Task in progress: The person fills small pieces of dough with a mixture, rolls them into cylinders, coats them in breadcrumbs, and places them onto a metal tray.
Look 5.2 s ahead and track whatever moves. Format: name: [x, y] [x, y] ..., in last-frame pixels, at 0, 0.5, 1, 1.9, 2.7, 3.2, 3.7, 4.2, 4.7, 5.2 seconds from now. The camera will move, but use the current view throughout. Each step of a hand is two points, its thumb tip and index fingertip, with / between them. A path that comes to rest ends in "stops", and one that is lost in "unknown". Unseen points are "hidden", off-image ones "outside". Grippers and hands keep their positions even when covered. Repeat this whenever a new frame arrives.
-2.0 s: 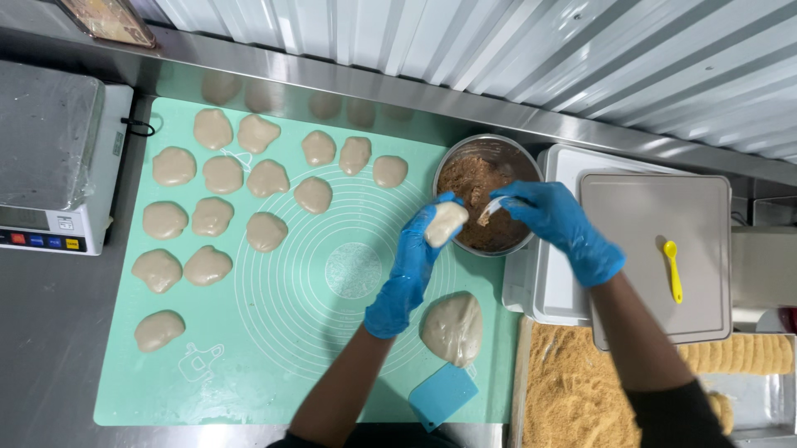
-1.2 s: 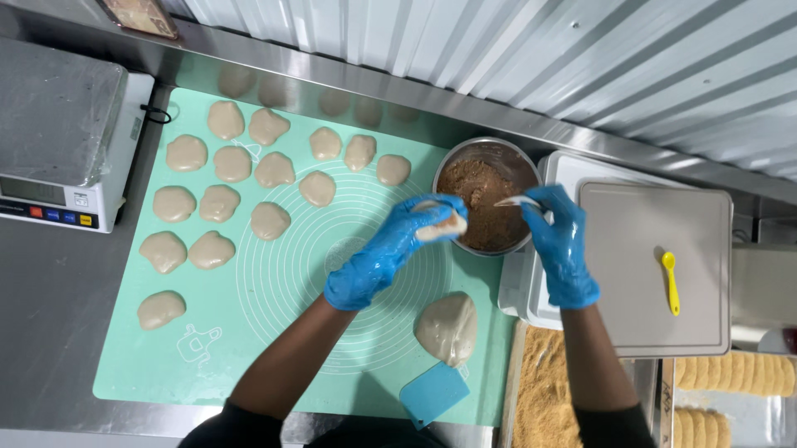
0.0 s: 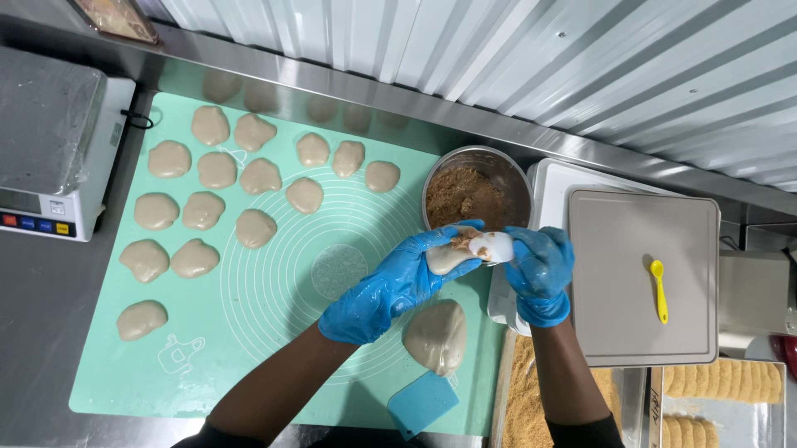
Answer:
small dough piece: [452, 253] [433, 234] [403, 267] [388, 285] [389, 289] [378, 291] [360, 342] [335, 349] [322, 348] [326, 349]
white plastic spoon: [491, 246] [467, 186] stops
left hand: [450, 229]/[478, 225] [445, 239]/[457, 222] [401, 256]/[412, 242] [379, 262]/[400, 254] [384, 283]/[397, 252] [357, 279]/[380, 259] [360, 376]/[345, 322] [327, 364]/[321, 335] [318, 359]/[313, 338] [323, 360]/[314, 338]
right hand: [507, 240]/[511, 248] [461, 242]/[454, 227] [425, 274]/[419, 257] [396, 305]/[390, 286] [404, 309]/[410, 293] [399, 323]/[405, 296] [384, 333]/[368, 318] [341, 356]/[336, 335] [333, 356]/[325, 340] [339, 352]/[335, 335]

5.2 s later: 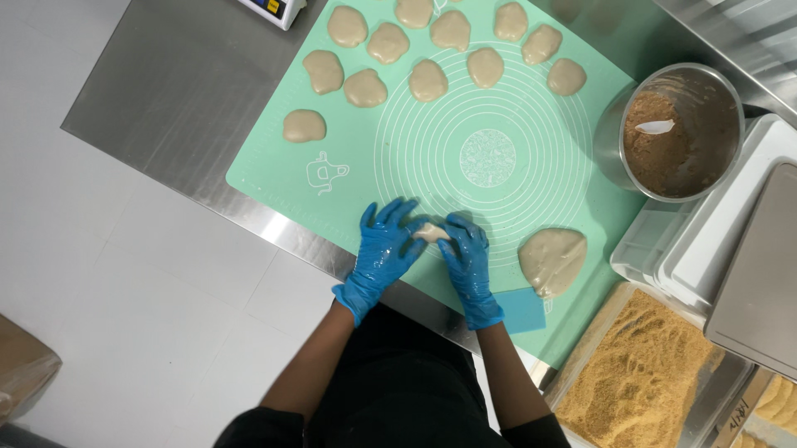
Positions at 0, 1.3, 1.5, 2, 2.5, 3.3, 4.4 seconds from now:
small dough piece: [430, 233] [424, 237] [426, 240] [436, 215] [437, 185] [463, 195] [473, 188]
left hand: [422, 242]/[423, 218] [407, 248]/[419, 225] [415, 246]/[424, 218] [415, 222]/[430, 202] [429, 196]/[435, 172] [456, 195]/[464, 180] [473, 166]/[492, 162]
right hand: [440, 241]/[443, 224] [437, 251]/[433, 225] [438, 247]/[432, 222] [444, 226]/[441, 197] [455, 190]/[455, 176] [482, 184]/[477, 182] [496, 191]/[498, 169]

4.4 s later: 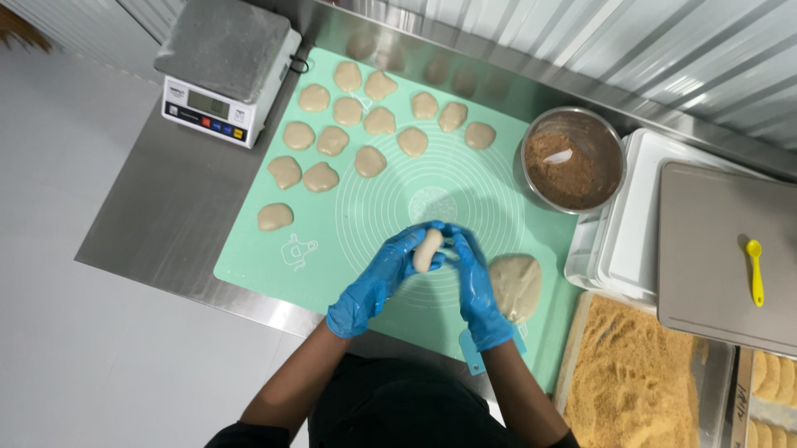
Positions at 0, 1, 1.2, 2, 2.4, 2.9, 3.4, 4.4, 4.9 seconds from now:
small dough piece: [427, 250] [439, 210] [434, 211] [428, 208] [422, 246] [410, 261] [413, 250] [437, 287] [640, 447]
left hand: [421, 232]/[438, 226] [424, 210]/[444, 185] [418, 206]/[443, 187] [416, 207]/[441, 193] [413, 249]/[419, 223] [398, 270]/[407, 243] [392, 253]/[407, 233] [422, 292]/[433, 275] [626, 441]/[628, 422]
right hand: [444, 249]/[444, 231] [446, 237]/[454, 229] [443, 239]/[456, 230] [437, 243]/[451, 224] [437, 252]/[434, 234] [419, 277]/[418, 249] [426, 260]/[421, 234] [453, 302]/[453, 279] outside/[666, 439]

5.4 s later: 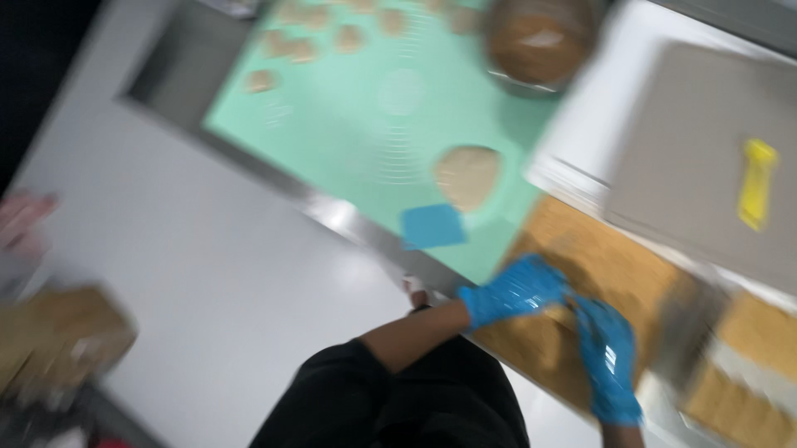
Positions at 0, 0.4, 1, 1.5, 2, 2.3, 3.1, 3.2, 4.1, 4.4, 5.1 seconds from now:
small dough piece: [567, 306] [543, 291] [561, 306] [574, 325] [575, 319] [572, 317] [564, 306] [564, 297] outside outside outside
left hand: [551, 309]/[563, 301] [538, 289]/[552, 270] [517, 315]/[534, 277] [555, 326]/[582, 295] [558, 326]/[580, 296] [559, 326]/[579, 299] [573, 330]/[566, 286] [571, 319]/[561, 284] outside outside outside
right hand: [573, 312]/[571, 298] [583, 263]/[584, 247] [567, 354]/[603, 317] [568, 339]/[593, 305] [571, 336]/[596, 305] [570, 335]/[594, 307] [577, 313]/[568, 279] [576, 308]/[568, 282] outside outside outside

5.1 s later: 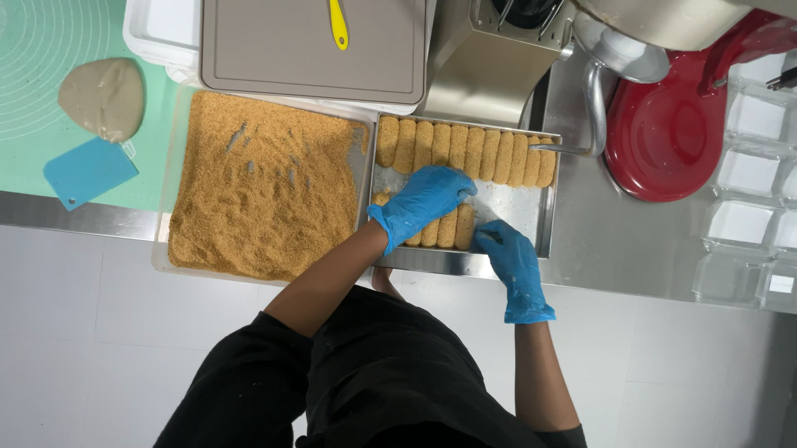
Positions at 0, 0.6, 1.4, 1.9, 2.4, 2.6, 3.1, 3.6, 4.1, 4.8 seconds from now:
small dough piece: [464, 225] [431, 197] stops
left hand: [466, 195]/[470, 192] [352, 199]/[373, 163] outside outside outside outside outside outside outside outside
right hand: [480, 234]/[484, 230] [435, 210]/[435, 197] outside outside outside outside outside outside outside outside

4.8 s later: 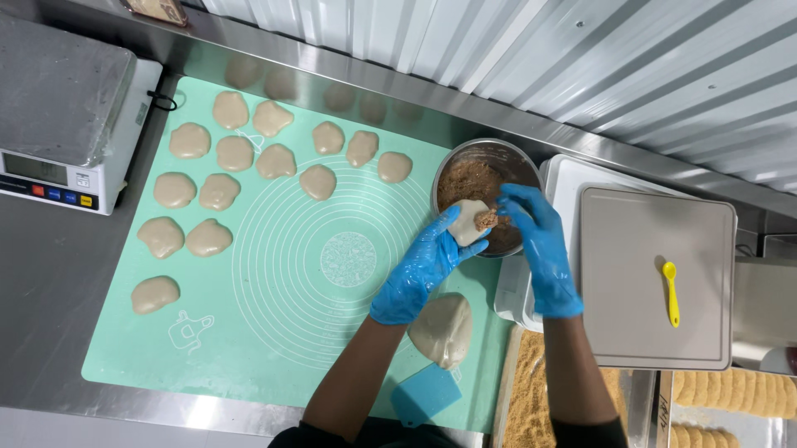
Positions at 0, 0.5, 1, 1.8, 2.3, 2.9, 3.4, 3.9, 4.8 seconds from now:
white plastic spoon: [502, 212] hidden hidden hidden [483, 219] stops
small dough piece: [468, 221] [463, 227] [456, 234] [450, 234] [441, 234] [425, 236] [423, 249] [353, 333] [352, 349]
left hand: [452, 212]/[470, 207] [457, 218]/[472, 212] [461, 235]/[470, 220] [449, 235]/[456, 223] [425, 226]/[440, 222] [421, 227]/[431, 217] [406, 246]/[425, 236] [345, 341]/[342, 322] [349, 355]/[348, 336]
right hand: [503, 215]/[502, 195] [483, 230]/[482, 208] [477, 236]/[472, 221] [468, 236]/[466, 223] [456, 243]/[453, 214] [447, 254]/[445, 231] [433, 269]/[436, 239] [359, 344]/[354, 324] [357, 357]/[360, 341]

